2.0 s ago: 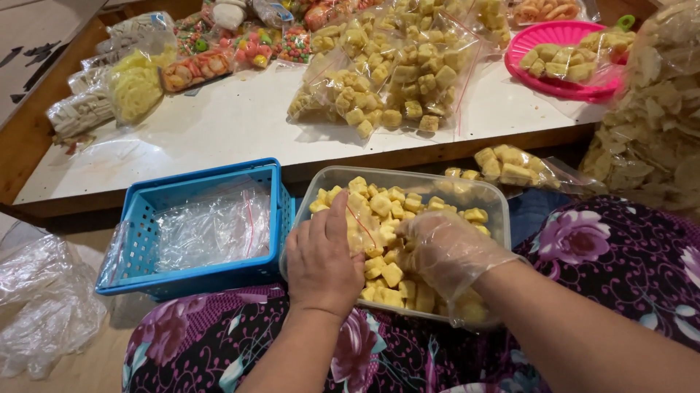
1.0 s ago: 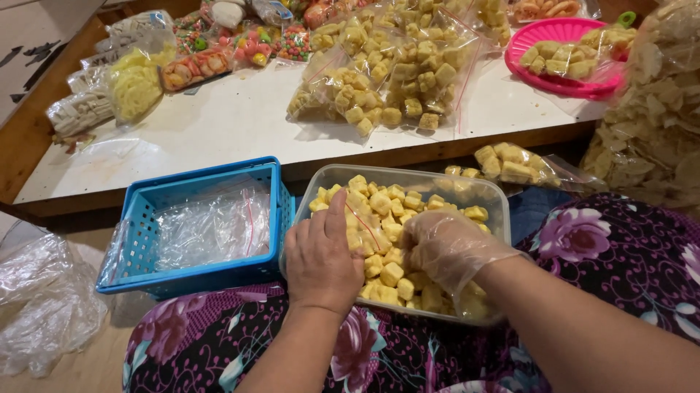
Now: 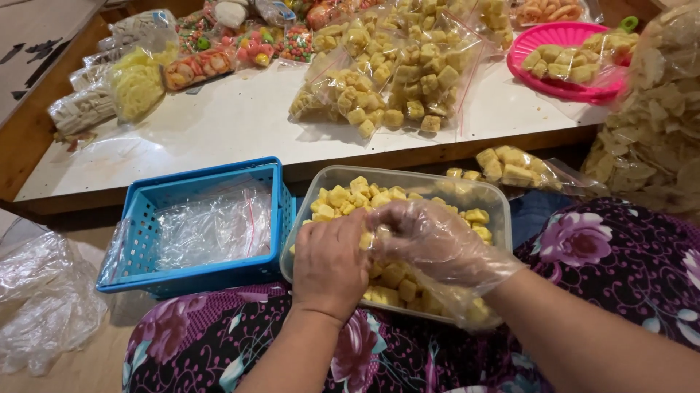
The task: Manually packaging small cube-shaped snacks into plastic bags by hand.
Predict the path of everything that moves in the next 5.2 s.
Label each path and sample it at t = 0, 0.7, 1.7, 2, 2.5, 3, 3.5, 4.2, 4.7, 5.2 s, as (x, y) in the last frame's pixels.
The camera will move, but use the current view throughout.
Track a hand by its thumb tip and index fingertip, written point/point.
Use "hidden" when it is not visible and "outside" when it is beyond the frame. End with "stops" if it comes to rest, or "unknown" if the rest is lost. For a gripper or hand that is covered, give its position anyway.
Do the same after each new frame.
clear zip bag of yellow snack cubes: (366, 235) (363, 238) (384, 228) (344, 232) (355, 235) (368, 230) (365, 224) (380, 231) stops
left hand: (369, 247)/(363, 213) (376, 248)/(358, 206) (385, 227)/(387, 207) (343, 211)/(338, 202) (350, 223)/(338, 209) (386, 242)/(371, 212) (386, 233)/(342, 190) (367, 246)/(368, 213) (375, 233)/(365, 207) (376, 234)/(362, 208)
right hand: (374, 243)/(360, 227) (353, 220)/(347, 235) (401, 171)/(392, 165) (393, 224)/(399, 212) (394, 254)/(398, 247) (385, 206)/(390, 209) (392, 214)/(392, 217) (388, 210)/(388, 223) (403, 238)/(401, 237) (403, 208)/(405, 207)

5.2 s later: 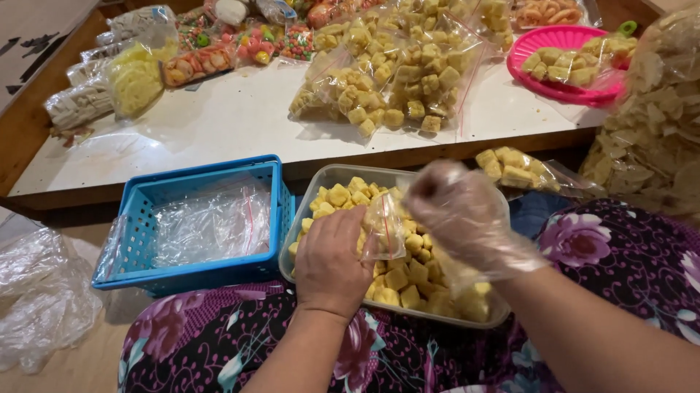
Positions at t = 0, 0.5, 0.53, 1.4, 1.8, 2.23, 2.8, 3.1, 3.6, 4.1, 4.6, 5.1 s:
clear zip bag of yellow snack cubes: (376, 229) (371, 230) (369, 231) (369, 224) (366, 232) (367, 216) (380, 225) (367, 217) (370, 231) (366, 225) (372, 227) (374, 231)
left hand: (377, 233)/(364, 207) (378, 239)/(364, 212) (375, 239)/(363, 212) (374, 252)/(350, 197) (359, 245)/(368, 208) (358, 223)/(353, 213) (379, 240)/(373, 216) (362, 230)/(352, 205) (391, 240)/(370, 213) (389, 248)/(354, 199) (377, 242)/(363, 221) (379, 243)/(357, 199)
right hand: (405, 207)/(407, 206) (375, 222)/(379, 226) (375, 223)/(377, 226) (390, 202)/(381, 217) (377, 250)/(359, 247) (407, 230)/(405, 218) (393, 244)/(397, 240) (405, 193)/(412, 182) (375, 232)/(375, 236) (379, 216)/(374, 223) (392, 212)/(388, 214) (407, 260)/(415, 255)

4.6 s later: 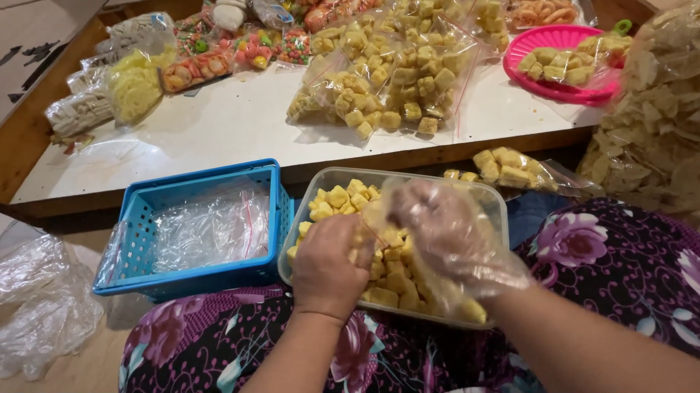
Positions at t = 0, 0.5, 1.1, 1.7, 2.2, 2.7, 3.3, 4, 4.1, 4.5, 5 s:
clear zip bag of yellow snack cubes: (370, 229) (372, 234) (359, 231) (364, 228) (369, 244) (365, 246) (338, 212) (376, 226) (376, 226) (376, 231) (385, 231)
left hand: (375, 245)/(361, 224) (377, 245)/(355, 202) (370, 236)/(352, 209) (386, 254)/(355, 208) (377, 242)/(374, 223) (386, 245)/(372, 218) (341, 226)/(329, 204) (362, 244)/(364, 217) (365, 240)/(361, 215) (363, 250)/(369, 216) (367, 210)/(377, 196)
right hand: (389, 214)/(385, 216) (405, 262)/(414, 257) (374, 222)/(380, 226) (379, 213)/(379, 223) (373, 243)/(371, 242) (368, 235)/(373, 231) (410, 210)/(411, 207) (407, 249)/(426, 260) (409, 217)/(411, 222) (381, 229)/(379, 232) (391, 191)/(392, 166)

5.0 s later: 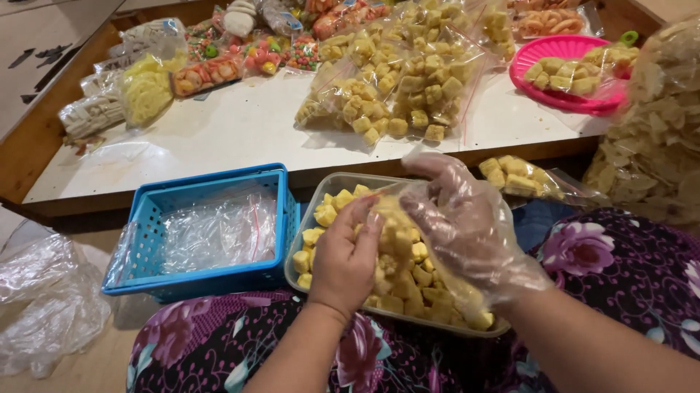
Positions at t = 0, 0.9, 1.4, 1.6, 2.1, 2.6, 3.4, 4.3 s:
clear zip bag of yellow snack cubes: (392, 238) (393, 223) (399, 224) (399, 232) (405, 234) (402, 236) (404, 230) (383, 216)
left hand: (374, 216)/(383, 203) (367, 195)/(369, 189) (378, 198)/(373, 196) (396, 205)/(390, 198) (397, 218)/(395, 209) (393, 217)/(392, 211) (379, 214)/(372, 213) (359, 192)/(367, 194)
right hand: (399, 198)/(400, 173) (409, 183)/(415, 182) (409, 179)/(414, 186) (403, 190)/(406, 194) (390, 199)/(396, 209) (398, 203)/(397, 208) (407, 197)/(405, 201) (382, 223)/(389, 211)

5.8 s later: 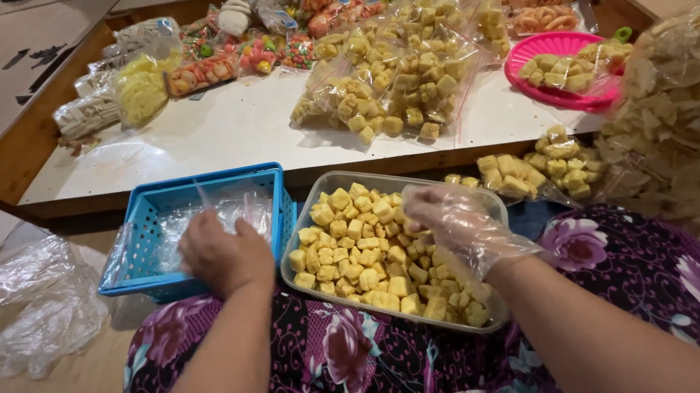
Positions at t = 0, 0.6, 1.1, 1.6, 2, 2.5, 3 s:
empty clear zip bag: (197, 218) (352, 222) (341, 219) (330, 216) (327, 218) (327, 219) (328, 206)
left hand: (244, 228)/(226, 219) (370, 249)/(369, 241) (369, 266)/(365, 264) (378, 250)/(376, 250) (377, 242)/(372, 255) (360, 240)/(365, 247) (356, 242)/(350, 241)
right hand: (406, 205)/(411, 199) (384, 226)/(378, 237) (360, 252)/(366, 254) (373, 235)/(368, 245) (360, 244)/(362, 246) (354, 242)/(356, 239) (362, 260)/(361, 256)

